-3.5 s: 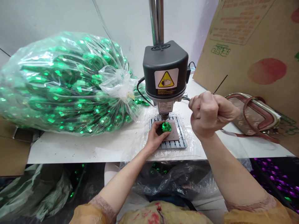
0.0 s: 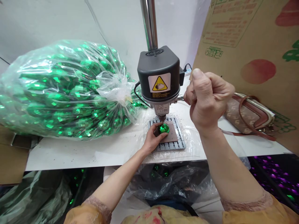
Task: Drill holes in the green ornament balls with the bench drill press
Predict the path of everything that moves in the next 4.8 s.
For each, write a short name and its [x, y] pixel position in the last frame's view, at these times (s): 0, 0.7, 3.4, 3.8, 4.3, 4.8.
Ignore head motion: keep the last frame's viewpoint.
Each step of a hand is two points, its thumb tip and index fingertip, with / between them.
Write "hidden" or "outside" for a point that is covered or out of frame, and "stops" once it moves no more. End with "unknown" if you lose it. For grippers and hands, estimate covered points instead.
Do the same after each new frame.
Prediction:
green ornament ball: hidden hidden [146, 110] [153, 125] [161, 126] [163, 128]
left hand: [168, 133]/[163, 124] [168, 133]/[162, 124] [151, 111]/[149, 107] [153, 124]/[149, 119] [163, 129]/[158, 120] [166, 133]/[161, 123]
right hand: [197, 72]/[197, 97] [195, 98]/[203, 117] [193, 70]/[195, 97] [195, 69]/[195, 97] stops

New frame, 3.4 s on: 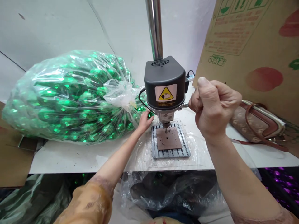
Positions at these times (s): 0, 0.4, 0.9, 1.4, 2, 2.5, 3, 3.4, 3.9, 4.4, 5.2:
green ornament ball: [150, 114] [157, 131] [165, 132] [167, 134] [168, 135] [168, 135] [168, 134] [171, 177] hidden hidden hidden
green ornament ball: hidden hidden hidden hidden hidden hidden hidden hidden hidden [146, 109] [155, 132]
left hand: [155, 116]/[153, 112] [157, 129]/[153, 125] [167, 135]/[162, 126] [170, 139]/[164, 129] [172, 140]/[166, 130] [172, 139]/[166, 130] [172, 139]/[166, 130] [175, 186]/[179, 176] [150, 116]/[152, 114] [151, 112]/[151, 111] [155, 128]/[154, 128]
right hand: [200, 80]/[201, 106] [202, 80]/[202, 106] [203, 81]/[202, 108] [203, 81]/[202, 108] [204, 98]/[209, 121] [200, 112]/[207, 130] [200, 98]/[204, 121] [199, 74]/[200, 102] [199, 78]/[200, 104] [202, 80]/[201, 108] [202, 80]/[201, 107]

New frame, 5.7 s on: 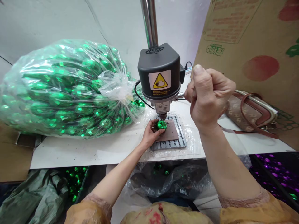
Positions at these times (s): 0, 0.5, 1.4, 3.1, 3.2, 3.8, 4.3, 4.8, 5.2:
green ornament ball: [162, 126] [165, 127] [165, 128] [167, 176] [164, 180] hidden hidden hidden hidden
green ornament ball: hidden hidden hidden hidden hidden hidden [146, 107] [151, 121] [159, 125]
left hand: [165, 129]/[159, 121] [169, 131]/[163, 122] [169, 131]/[163, 123] [168, 176]/[170, 163] [156, 143]/[160, 138] [145, 107]/[146, 104] [148, 107]/[149, 103] [147, 115]/[148, 114] [159, 124]/[156, 119]
right hand: [201, 67]/[197, 96] [196, 67]/[197, 96] [195, 98]/[203, 116] [193, 64]/[195, 90] [193, 63]/[195, 90] [194, 61]/[194, 90] [194, 61]/[194, 92] [197, 63]/[196, 93] [199, 62]/[195, 92]

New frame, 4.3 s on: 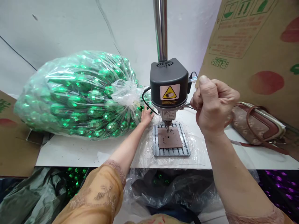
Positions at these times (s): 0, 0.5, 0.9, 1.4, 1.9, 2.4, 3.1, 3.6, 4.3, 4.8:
green ornament ball: [151, 112] [156, 126] [163, 131] [169, 133] [170, 133] [170, 133] [170, 134] [170, 134] hidden hidden
left hand: [153, 113]/[154, 109] [153, 121]/[153, 119] [164, 130]/[161, 125] [171, 136]/[167, 128] [172, 137]/[168, 129] [173, 137]/[169, 129] [173, 137]/[168, 129] [172, 137]/[167, 129] [156, 136]/[159, 133] unknown
right hand: [202, 77]/[201, 103] [205, 79]/[203, 104] [207, 78]/[202, 103] [207, 79]/[203, 103] [205, 93]/[207, 115] [204, 105]/[210, 124] [198, 116]/[211, 131] [202, 85]/[205, 109] [204, 82]/[204, 107] [203, 85]/[204, 109]

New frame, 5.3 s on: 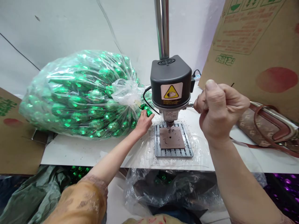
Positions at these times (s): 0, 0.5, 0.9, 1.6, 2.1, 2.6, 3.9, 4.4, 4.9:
green ornament ball: [148, 112] [161, 130] [168, 131] [171, 134] [172, 135] [172, 135] [171, 183] hidden hidden
left hand: [151, 120]/[155, 116] [160, 127]/[157, 125] [168, 132]/[161, 128] [174, 139]/[169, 129] [175, 139]/[169, 130] [175, 139]/[170, 130] [171, 194]/[179, 194] [153, 108]/[156, 107] unknown
right hand: [208, 84]/[208, 109] [209, 84]/[208, 109] [212, 84]/[210, 109] [210, 85]/[211, 111] [212, 101]/[215, 124] [208, 110]/[216, 128] [208, 79]/[209, 105] [208, 82]/[207, 107] [209, 83]/[207, 110]

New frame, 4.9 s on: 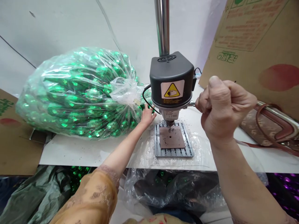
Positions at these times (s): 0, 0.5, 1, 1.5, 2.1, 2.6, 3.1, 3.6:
green ornament ball: hidden [161, 128] [167, 130] [170, 133] [172, 135] stops
right hand: [212, 81]/[210, 109] [213, 80]/[211, 108] [213, 81]/[212, 109] [213, 81]/[213, 109] [214, 89]/[214, 115] [212, 103]/[218, 125] [207, 113]/[216, 130] [202, 120]/[213, 135]

